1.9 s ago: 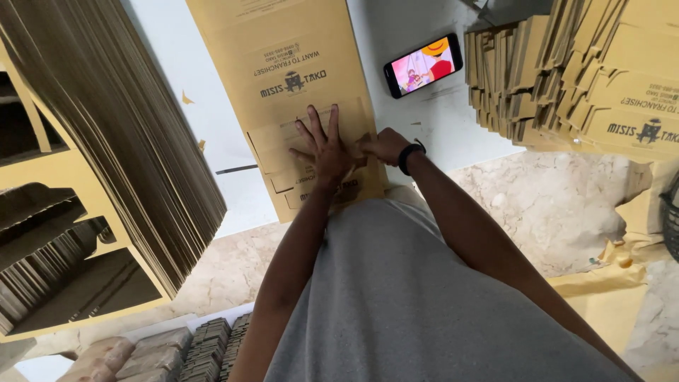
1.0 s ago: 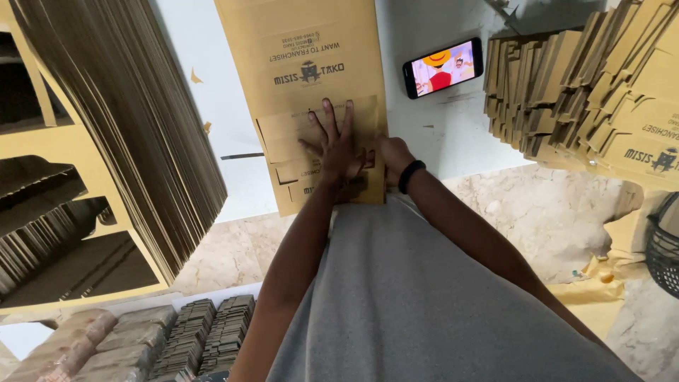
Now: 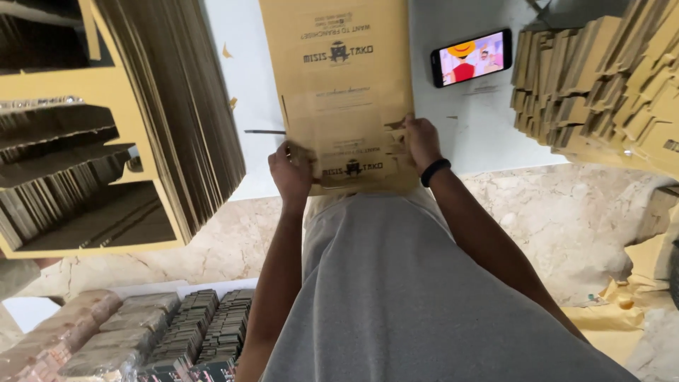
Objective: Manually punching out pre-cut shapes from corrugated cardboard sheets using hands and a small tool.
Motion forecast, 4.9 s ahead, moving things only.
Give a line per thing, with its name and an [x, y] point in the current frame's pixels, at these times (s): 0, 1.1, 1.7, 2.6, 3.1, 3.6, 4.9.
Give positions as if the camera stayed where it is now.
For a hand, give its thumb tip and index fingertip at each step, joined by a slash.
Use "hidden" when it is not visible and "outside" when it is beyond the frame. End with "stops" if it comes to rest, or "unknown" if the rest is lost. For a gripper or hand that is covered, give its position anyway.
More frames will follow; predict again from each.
bundle of die-cut printed cardboard sheets: [341, 72] [338, 71] [344, 66] stops
bunch of printed cardboard box blanks: [348, 133] [347, 127] [350, 120] [347, 112] [348, 118] [345, 109] [348, 109]
left hand: [307, 156]/[287, 142] [302, 149]/[295, 158] [310, 143]/[298, 166] [305, 143]/[296, 156] [307, 146]/[296, 159] [304, 134]/[297, 153] [307, 136]/[296, 161]
right hand: [409, 113]/[403, 124] [302, 135]/[313, 148] [311, 155]/[325, 162] [309, 143]/[318, 154] [313, 138]/[317, 149] [309, 147]/[319, 151] [313, 146]/[318, 150]

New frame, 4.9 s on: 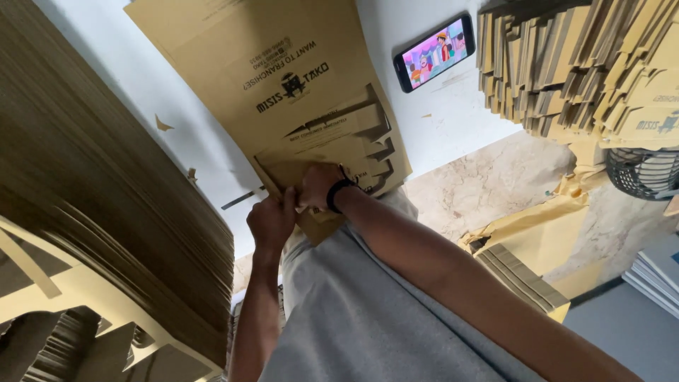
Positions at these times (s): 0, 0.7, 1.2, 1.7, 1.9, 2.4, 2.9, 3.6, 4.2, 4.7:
bundle of die-cut printed cardboard sheets: [300, 100] [298, 104] [295, 100] [295, 100] [298, 103] [299, 104] [296, 100] [318, 101] [320, 125] [316, 103]
bunch of printed cardboard box blanks: [326, 154] [324, 157] [321, 154] [320, 155] [327, 154] [324, 156] [319, 153] [327, 163] [338, 173] [321, 150]
left hand: [289, 190]/[285, 216] [290, 192]/[281, 211] [289, 190]/[280, 204] [287, 189]/[284, 207] [287, 191]/[287, 211] [289, 192]/[289, 205] [285, 187]/[287, 200] [278, 183]/[280, 204] [266, 211]/[277, 207] [343, 216]/[327, 215]
right hand: [303, 203]/[311, 209] [299, 202]/[309, 211] [297, 200]/[307, 205] [303, 197]/[310, 204] [304, 192]/[311, 202] [304, 190]/[309, 201] [300, 195]/[306, 201] [314, 217]/[338, 214] [361, 218]/[382, 229] [364, 211]/[364, 204]

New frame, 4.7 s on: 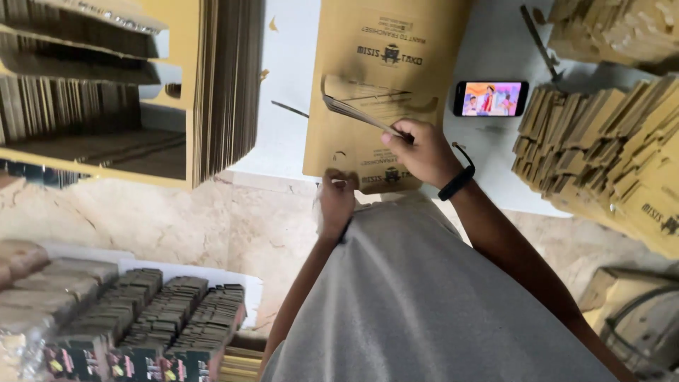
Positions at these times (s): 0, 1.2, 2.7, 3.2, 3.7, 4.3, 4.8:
bundle of die-cut printed cardboard sheets: [388, 70] [402, 76] [384, 79] [406, 80] outside [469, 209] [433, 93]
bunch of printed cardboard box blanks: [369, 112] [274, 268] [653, 177] stops
left hand: [354, 175]/[339, 173] [288, 303]/[304, 308] [387, 199]/[384, 177] [398, 184]/[393, 177] outside [647, 233]/outside outside
right hand: [386, 138]/[386, 141] [370, 200]/[365, 175] unknown

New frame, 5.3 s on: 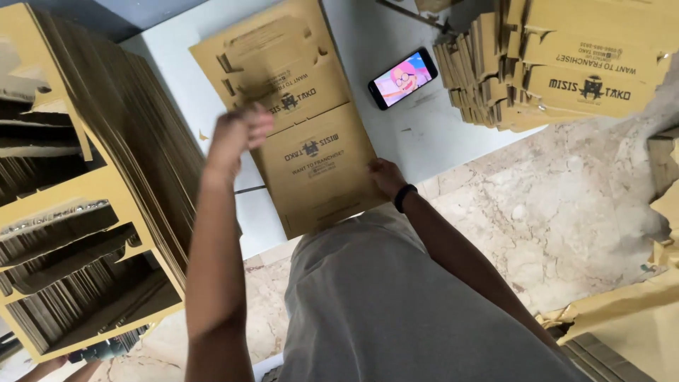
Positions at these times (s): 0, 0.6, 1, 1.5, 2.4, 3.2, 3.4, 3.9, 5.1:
left hand: [254, 107]/[262, 110] [268, 175]/[267, 178] [277, 163]/[278, 175] [273, 163]/[269, 174] [271, 159]/[265, 171] [267, 171]/[260, 169] [268, 183]/[261, 165] [280, 189]/[270, 186] [288, 200]/[279, 202]
right hand: [363, 168]/[368, 161] [368, 174]/[370, 162] [374, 166]/[386, 153] [273, 168]/[289, 179] [271, 168]/[286, 179] [279, 163]/[288, 176] [281, 173]/[292, 188] [281, 190]/[289, 197] [290, 206]/[301, 207]

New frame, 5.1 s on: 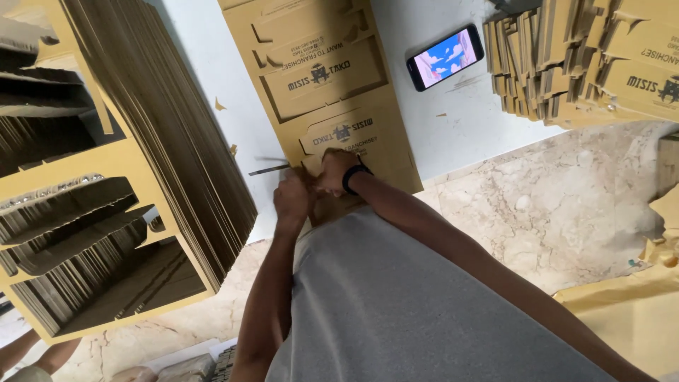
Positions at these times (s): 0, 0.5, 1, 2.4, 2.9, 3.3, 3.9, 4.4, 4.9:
left hand: [310, 183]/[299, 183] [305, 170]/[304, 187] [307, 173]/[316, 184] [308, 162]/[292, 168] [302, 147]/[297, 136] [304, 158]/[288, 159] [324, 204]/[318, 214] [290, 208]/[304, 209] [299, 214]/[318, 215]
right hand: [315, 190]/[326, 192] [313, 169]/[328, 180] [303, 165]/[318, 179] [314, 170]/[332, 178] [313, 146]/[323, 160] [307, 142]/[314, 155] [330, 201]/[341, 202] [335, 195]/[351, 193] [335, 193]/[352, 196]

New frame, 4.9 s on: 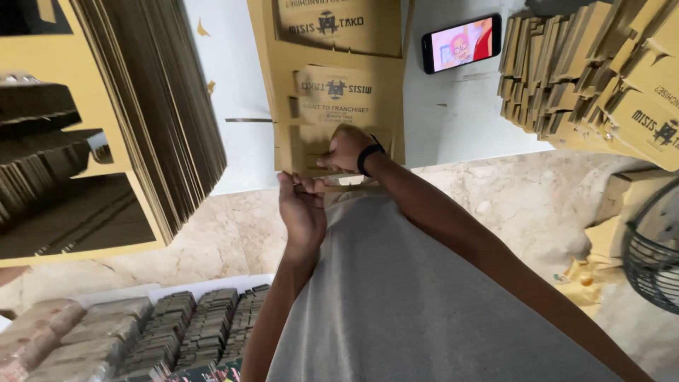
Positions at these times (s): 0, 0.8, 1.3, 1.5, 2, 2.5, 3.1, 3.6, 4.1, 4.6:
left hand: [275, 175]/[296, 182] [362, 156]/[384, 109] [361, 121]/[360, 84] [353, 114]/[331, 71] [379, 86]/[335, 32] [373, 93]/[330, 35] [383, 110]/[341, 47] [388, 113]/[338, 51] [381, 104]/[337, 49] [374, 110]/[347, 53]
right hand: [317, 161]/[334, 168] [393, 171]/[387, 184] [394, 122]/[402, 111] [385, 113]/[401, 106] [395, 91]/[397, 89] [380, 100]/[387, 101] [390, 119]/[393, 115] [380, 130]/[392, 139] [377, 125]/[386, 145] [381, 119]/[388, 136]

